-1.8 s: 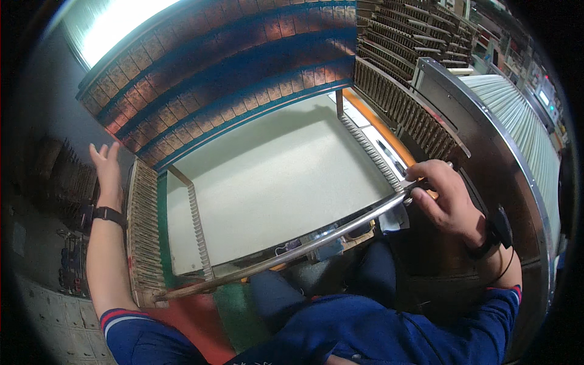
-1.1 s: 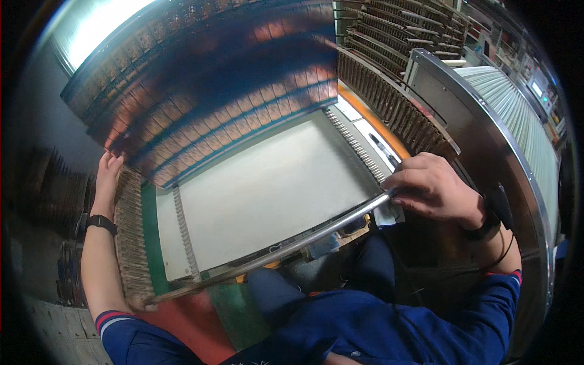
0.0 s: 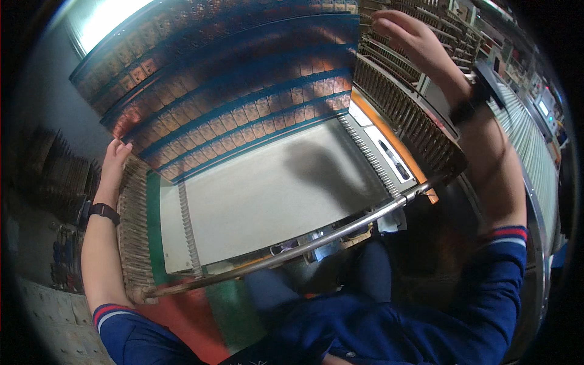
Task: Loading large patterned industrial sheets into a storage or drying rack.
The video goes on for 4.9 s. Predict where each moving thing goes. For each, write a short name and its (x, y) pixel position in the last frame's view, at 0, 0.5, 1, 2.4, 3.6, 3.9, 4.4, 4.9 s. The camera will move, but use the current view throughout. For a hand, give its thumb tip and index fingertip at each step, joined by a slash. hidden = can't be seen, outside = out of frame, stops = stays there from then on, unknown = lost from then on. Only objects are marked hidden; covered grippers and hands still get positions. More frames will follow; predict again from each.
slotted metal rack: (292, 252) (292, 252) (292, 252) (292, 252) (273, 249) (268, 238) (283, 232) (275, 256)
blue and copper patterned sheets: (228, 87) (236, 82) (234, 80) (237, 96) (205, 48) (200, 62) (247, 123) (245, 107)
left hand: (129, 143)/(120, 138) (130, 143)/(118, 134) (128, 142)/(116, 133) (130, 140)/(117, 132) (92, 139)/(82, 139) (75, 160)/(62, 151) (70, 200)/(54, 192) (71, 197)/(54, 188)
right hand: (384, 29)/(375, 24) (353, 34)/(352, 32) (353, 38)/(351, 31) (354, 39)/(358, 31) (398, 35)/(396, 41) (406, 47)/(400, 51) unknown

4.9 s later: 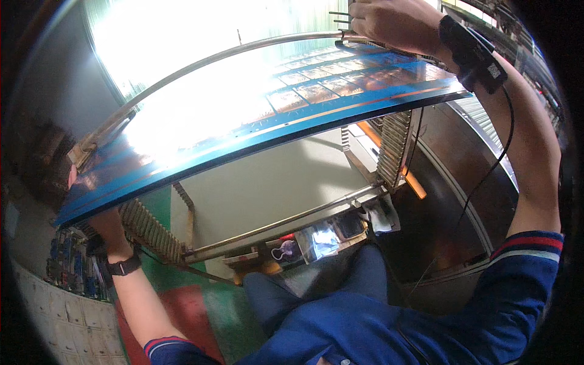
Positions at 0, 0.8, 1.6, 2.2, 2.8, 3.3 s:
slotted metal rack: (287, 220) (294, 222) (280, 223) (269, 190) (289, 204) (289, 204)
blue and copper patterned sheets: (255, 114) (260, 107) (223, 68) (239, 103) (244, 112) (244, 112)
left hand: (91, 176)/(74, 165) (110, 204)/(90, 194) (116, 217)/(109, 212) (133, 188)/(125, 180) (146, 177)/(141, 155) (200, 93)/(198, 62)
right hand: (364, 26)/(370, 27) (364, 18)/(357, 16) (403, 112)/(397, 109) (371, 100)/(376, 103) (414, 95)/(415, 85) unknown

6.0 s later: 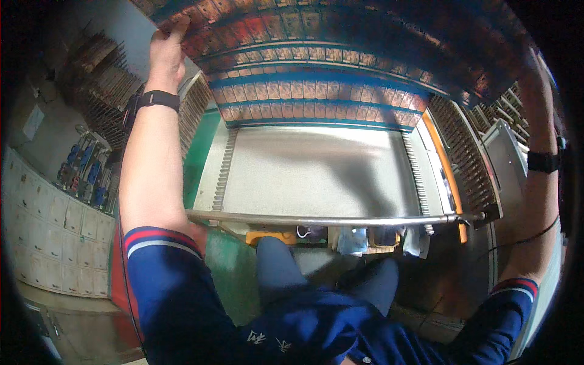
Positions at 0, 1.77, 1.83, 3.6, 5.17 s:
blue and copper patterned sheets: (338, 27) (367, 40) (390, 40) (317, 69) (350, 71)
left hand: (179, 21)/(175, 16) (188, 36)/(183, 42) (186, 35)/(170, 45) (205, 13)/(203, 20) (190, 42)/(190, 50)
right hand: (515, 50)/(512, 39) outside/(450, 0) outside/(456, 1) (464, 32)/(455, 30) (470, 33)/(463, 35)

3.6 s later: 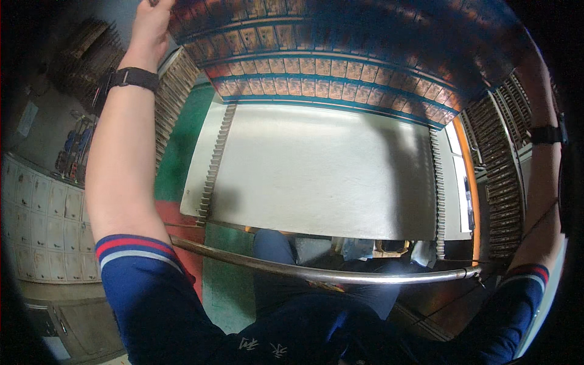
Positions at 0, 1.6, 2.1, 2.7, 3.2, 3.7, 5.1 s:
blue and copper patterned sheets: (338, 46) (364, 47) (349, 44) (350, 51) (367, 55) stops
left hand: outside (167, 16)/(172, 24) (186, 11)/(186, 17) (188, 10)/(180, 19) (181, 15)/(152, 8) (236, 5)/outside (298, 130)/(308, 102)

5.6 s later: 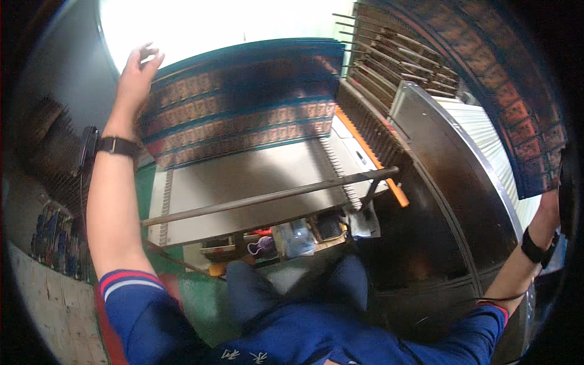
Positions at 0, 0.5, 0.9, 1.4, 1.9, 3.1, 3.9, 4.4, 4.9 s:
blue and copper patterned sheets: (497, 126) (268, 57) (229, 73) (238, 71) (243, 69) (225, 102) (227, 101) (225, 99) (236, 102)
left hand: (160, 54)/(154, 44) (111, 87)/(111, 83) (117, 90)/(113, 90) (120, 99)/(123, 98) (115, 101)/(114, 103) (124, 99)/(115, 101) (124, 97)/(114, 99) (123, 97)/(119, 100) (123, 97)/(112, 102)

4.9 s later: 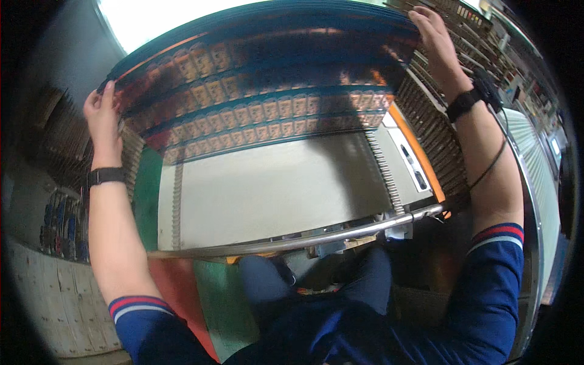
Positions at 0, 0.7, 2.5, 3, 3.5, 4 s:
blue and copper patterned sheets: (265, 78) (288, 72) (280, 86) (285, 87) (296, 80) (296, 80)
left hand: (111, 80)/(100, 87) (210, 105)/(210, 88) (225, 177)/(226, 161) (227, 178)/(228, 161) (228, 177)/(230, 153) (205, 125)/(207, 103)
right hand: (416, 15)/(413, 8) (471, 55)/(470, 44) unknown

